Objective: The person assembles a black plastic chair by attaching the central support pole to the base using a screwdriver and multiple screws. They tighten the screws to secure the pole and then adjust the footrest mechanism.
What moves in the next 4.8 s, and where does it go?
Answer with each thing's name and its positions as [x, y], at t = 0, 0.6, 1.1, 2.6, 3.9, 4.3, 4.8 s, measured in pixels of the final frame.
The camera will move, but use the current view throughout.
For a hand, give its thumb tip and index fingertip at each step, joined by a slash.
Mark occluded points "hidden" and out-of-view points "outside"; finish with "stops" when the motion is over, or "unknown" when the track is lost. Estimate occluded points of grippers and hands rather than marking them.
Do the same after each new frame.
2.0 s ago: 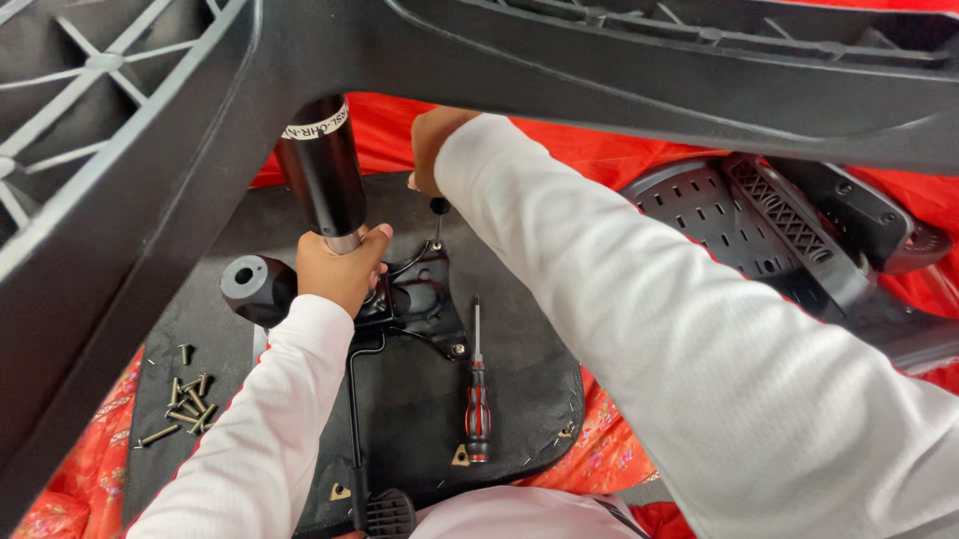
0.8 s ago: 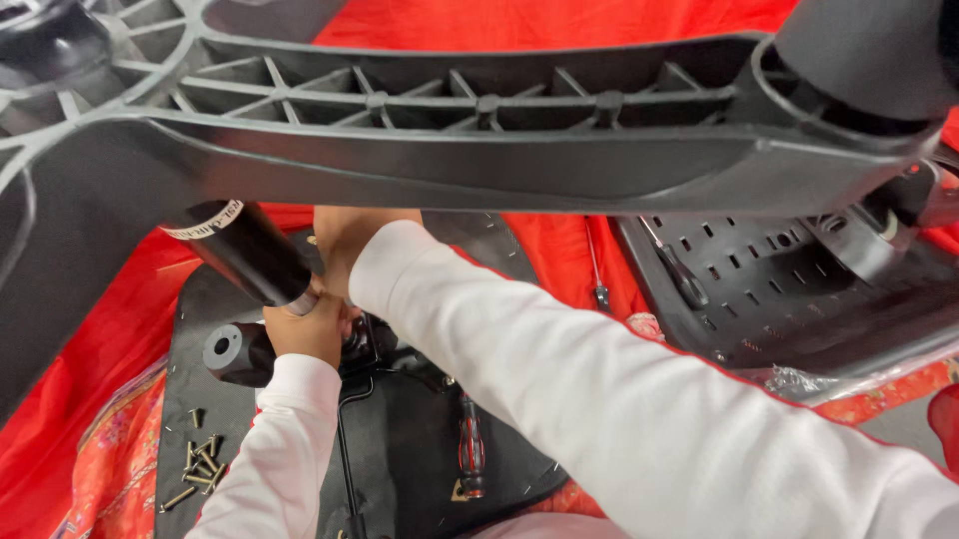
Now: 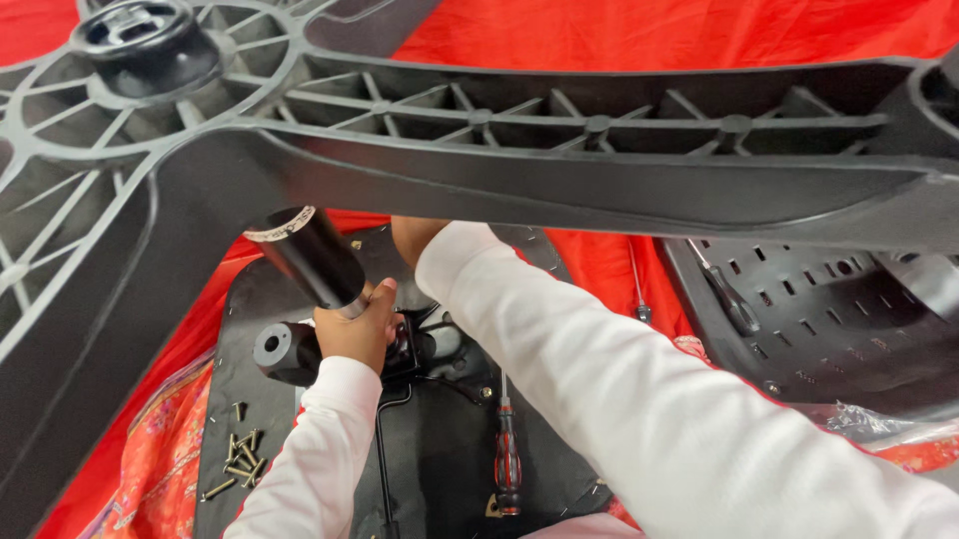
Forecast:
right hand: [410, 234]/[419, 213] [389, 222]/[402, 198] [397, 215]/[413, 192] [396, 219]/[428, 201] [408, 227]/[434, 215] [366, 255]/[395, 245] [419, 219]/[424, 196]

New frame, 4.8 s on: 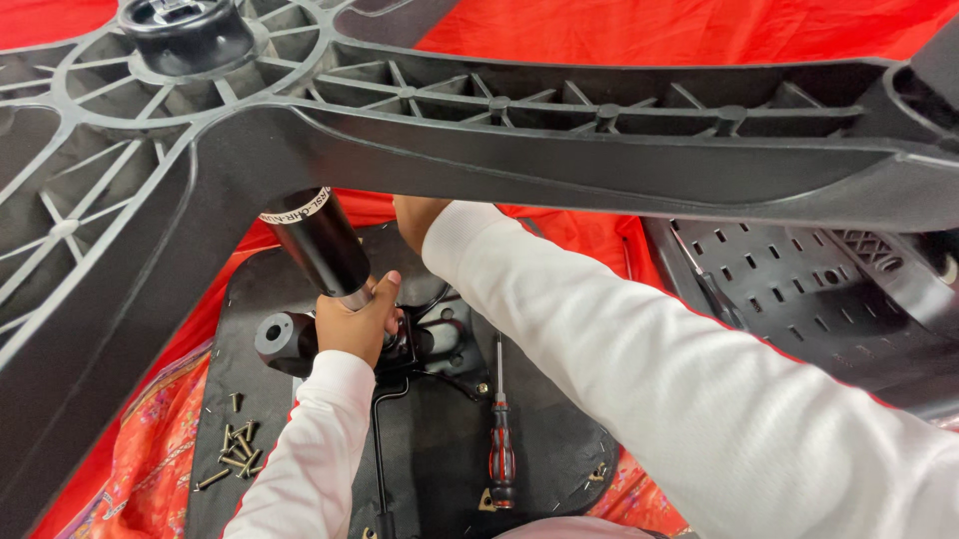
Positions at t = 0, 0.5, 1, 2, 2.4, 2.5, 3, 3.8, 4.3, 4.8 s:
black-handled screwdriver: hidden hidden hidden [451, 266] [439, 228] [437, 226] [434, 236] [449, 241] [456, 236] [457, 217]
left hand: [395, 274]/[386, 308] [395, 276]/[388, 310] [500, 284]/[469, 245] [404, 184]/[426, 172] [467, 196]/[446, 191] [466, 194]/[434, 190] [443, 217]/[422, 196] [449, 185]/[446, 160] [460, 153]/[460, 147] [470, 161]/[464, 152]
right hand: [422, 215]/[427, 193] [431, 209]/[443, 196] [429, 206]/[442, 197] [414, 203]/[428, 196] [411, 195]/[426, 190] [410, 193]/[424, 188] [482, 257]/[499, 260] [495, 340]/[512, 326] [470, 231]/[455, 167] [474, 206]/[477, 200]

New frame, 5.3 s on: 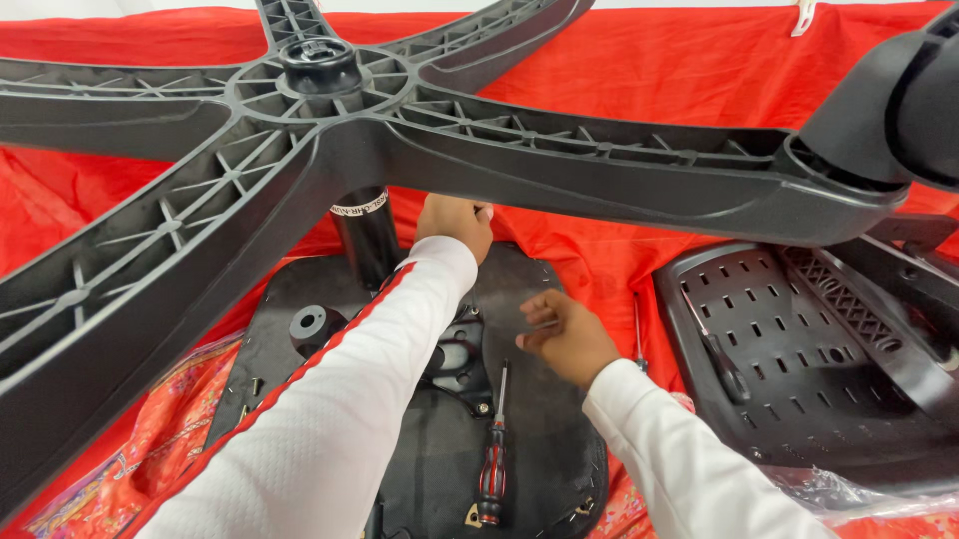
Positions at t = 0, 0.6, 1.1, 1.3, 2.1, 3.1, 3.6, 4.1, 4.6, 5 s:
black-handled screwdriver: [478, 232] [471, 246] [470, 235] [472, 238] [488, 241] [472, 261] [475, 262] [473, 261] [462, 262] [461, 260]
left hand: [484, 210]/[479, 205] [475, 223]/[476, 208] [486, 216]/[473, 189] [478, 214]/[472, 202] [503, 233]/[492, 217] [504, 250]/[490, 235] [498, 259]/[486, 246] [450, 344]/[453, 332] [452, 402]/[454, 377] [450, 404]/[456, 380]
right hand: [519, 340]/[525, 312] [513, 257]/[504, 229] [480, 220]/[470, 206] [465, 221]/[477, 208] [528, 207]/[529, 195] [481, 252]/[475, 230] [471, 247]/[479, 242] [461, 224]/[471, 193] [456, 240]/[464, 222] [448, 224]/[458, 212]

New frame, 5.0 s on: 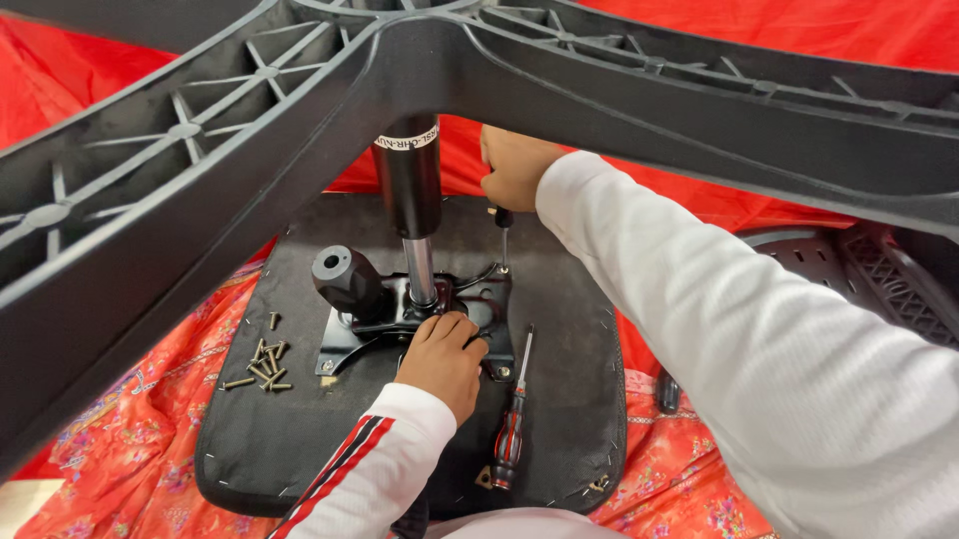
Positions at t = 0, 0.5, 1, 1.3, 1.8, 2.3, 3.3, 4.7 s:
black-handled screwdriver: [503, 219] [502, 220] [509, 227] [517, 227] [523, 234] [512, 231] [501, 220] [503, 231]
left hand: [477, 370]/[485, 345] [471, 375]/[483, 345] [470, 378]/[483, 346] [470, 377]/[482, 349] [469, 375]/[482, 354] [469, 375]/[481, 352] [467, 389]/[478, 344] [534, 228]/[483, 186]
right hand: [495, 176]/[506, 164] [480, 192]/[503, 163] [475, 192]/[503, 168] [498, 201]/[532, 169] [504, 196]/[533, 148] [494, 186]/[532, 162] [485, 180]/[506, 175] [476, 179]/[492, 151]

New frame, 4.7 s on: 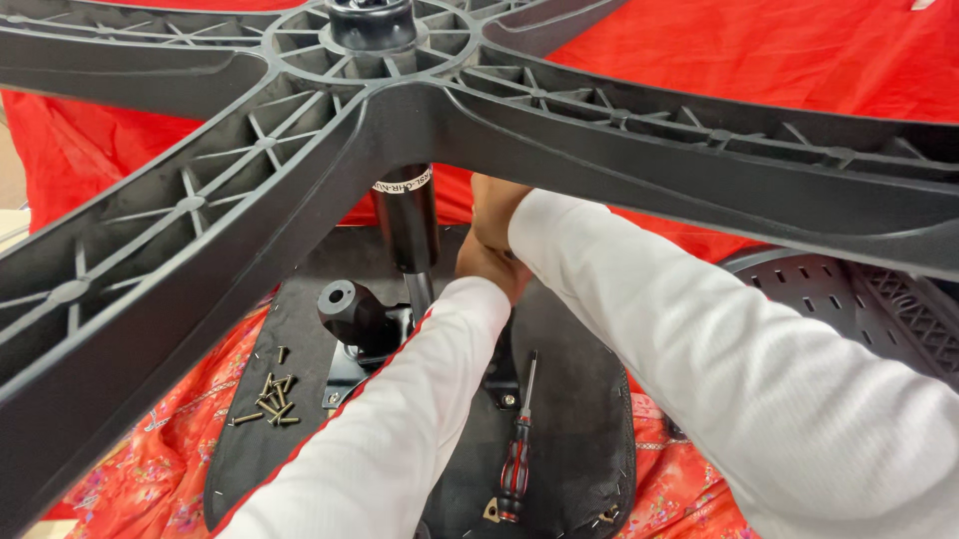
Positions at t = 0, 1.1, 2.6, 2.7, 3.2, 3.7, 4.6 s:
black-handled screwdriver: [509, 255] hidden [505, 256] [504, 253] [500, 235] [507, 233] [499, 229]
left hand: [539, 250]/[488, 210] [509, 216]/[509, 214] [513, 212]/[509, 216] [514, 216]/[507, 220] [524, 227]/[517, 218] [533, 232]/[511, 218] [522, 216]/[504, 209]
right hand: [480, 204]/[496, 177] [469, 189]/[483, 173] [466, 199]/[462, 213] [469, 188]/[469, 191] [490, 207]/[492, 198] [492, 203]/[527, 173] [483, 193]/[515, 173]

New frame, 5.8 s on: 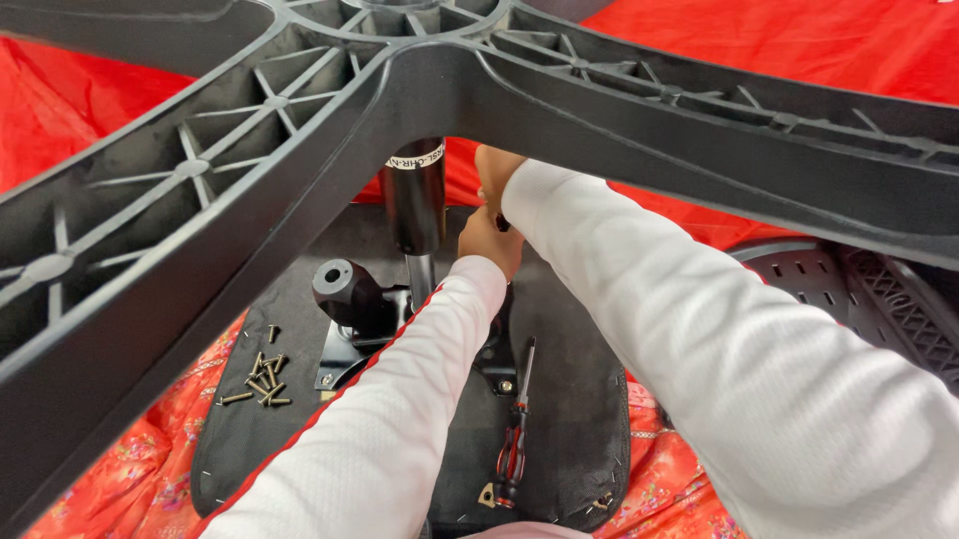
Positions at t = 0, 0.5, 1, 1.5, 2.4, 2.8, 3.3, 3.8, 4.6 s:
black-handled screwdriver: [502, 225] [520, 230] [521, 230] [512, 230] [508, 238] [527, 262] [508, 341] [543, 358] [605, 389]
left hand: [528, 215]/[511, 208] [495, 334]/[490, 300] [498, 358]/[487, 313] [500, 359]/[488, 315] [499, 362]/[490, 316] [495, 387]/[504, 345] [284, 421]/[292, 403] [279, 369]/[265, 356] [290, 346]/[270, 336]
right hand: [475, 184]/[511, 177] [502, 205]/[529, 167] [516, 224]/[541, 189] [510, 223]/[518, 209] [504, 192]/[505, 179] [532, 242]/[547, 220] [527, 323]/[531, 306] [495, 345]/[491, 328] [621, 386]/[626, 369]

